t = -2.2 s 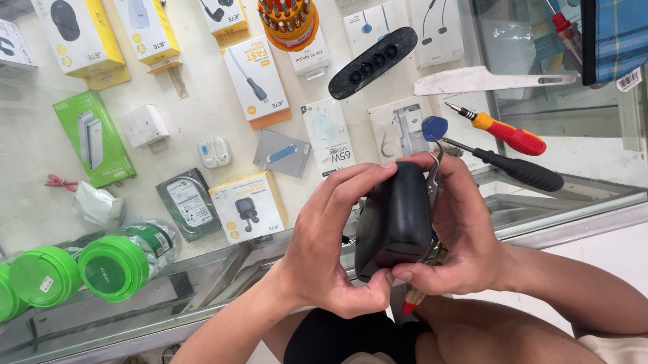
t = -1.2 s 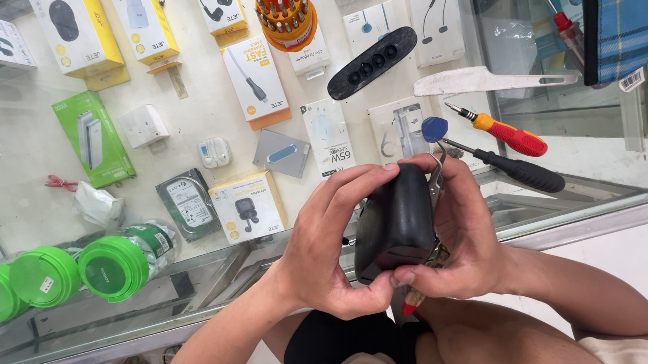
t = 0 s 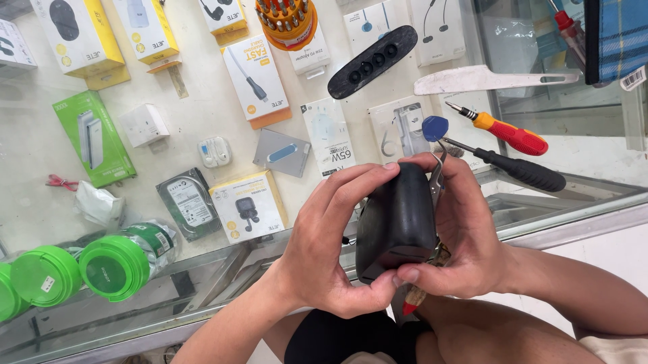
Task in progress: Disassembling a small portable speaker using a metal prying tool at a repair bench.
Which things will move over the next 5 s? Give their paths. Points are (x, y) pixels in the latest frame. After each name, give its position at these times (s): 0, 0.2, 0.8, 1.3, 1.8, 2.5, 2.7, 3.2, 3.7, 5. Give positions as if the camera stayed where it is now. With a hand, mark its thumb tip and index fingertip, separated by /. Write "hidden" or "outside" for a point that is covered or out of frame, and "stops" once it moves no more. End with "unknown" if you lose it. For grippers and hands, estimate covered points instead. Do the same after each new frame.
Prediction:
curved metal tweezers: (436, 182) (437, 183) (434, 176) (436, 174) (437, 172) (425, 170) (425, 170) (426, 164) (429, 164) (431, 168)
left hand: (395, 267)/(391, 173) (397, 269)/(390, 172) (408, 266)/(390, 165) (406, 262)/(390, 163) (396, 265)/(396, 160) (389, 263)/(386, 160) (383, 264)/(384, 163) (413, 269)/(388, 156) (415, 264)/(390, 156) (380, 264)/(387, 162)
right hand: (407, 272)/(416, 167) (408, 272)/(417, 166) (415, 257)/(407, 161) (412, 253)/(409, 159) (416, 247)/(412, 158) (401, 252)/(398, 161) (395, 255)/(398, 161) (405, 241)/(403, 156) (410, 241)/(403, 160) (403, 257)/(409, 156)

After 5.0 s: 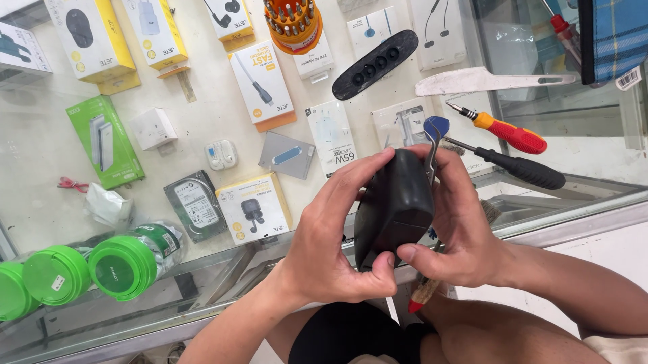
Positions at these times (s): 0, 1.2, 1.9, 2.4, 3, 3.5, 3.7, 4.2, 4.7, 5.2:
small black portable speaker: (394, 207) (392, 209) (390, 205) (394, 204) (396, 204) (398, 204) (397, 204) (398, 205) (398, 205) (385, 192)
left hand: (383, 256)/(389, 157) (382, 255)/(383, 159) (383, 252)/(380, 155) (409, 250)/(387, 153) (409, 253)/(387, 153) (392, 252)/(389, 150) (392, 251)/(389, 152) (411, 252)/(389, 152) (406, 251)/(390, 153) (389, 222)/(368, 133)
right hand: (404, 250)/(410, 153) (400, 251)/(408, 153) (399, 244)/(403, 150) (411, 233)/(404, 148) (414, 234)/(406, 149) (414, 236)/(409, 148) (413, 238)/(407, 150) (418, 232)/(409, 148) (418, 231)/(409, 147) (411, 206)/(418, 129)

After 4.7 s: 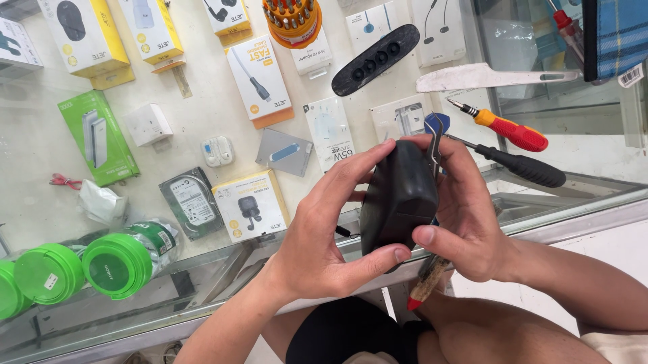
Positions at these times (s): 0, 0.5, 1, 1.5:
small black portable speaker: (399, 202) (386, 190) (381, 166) (393, 160)
curved metal tweezers: (434, 158) (435, 157) (469, 177) (469, 151)
left hand: (407, 250)/(391, 149) (389, 220)/(369, 129) (387, 184)/(375, 105) (393, 176)/(385, 99)
right hand: (419, 229)/(410, 144) (411, 204)/(419, 125) (445, 195)/(438, 169) (472, 159)/(442, 133)

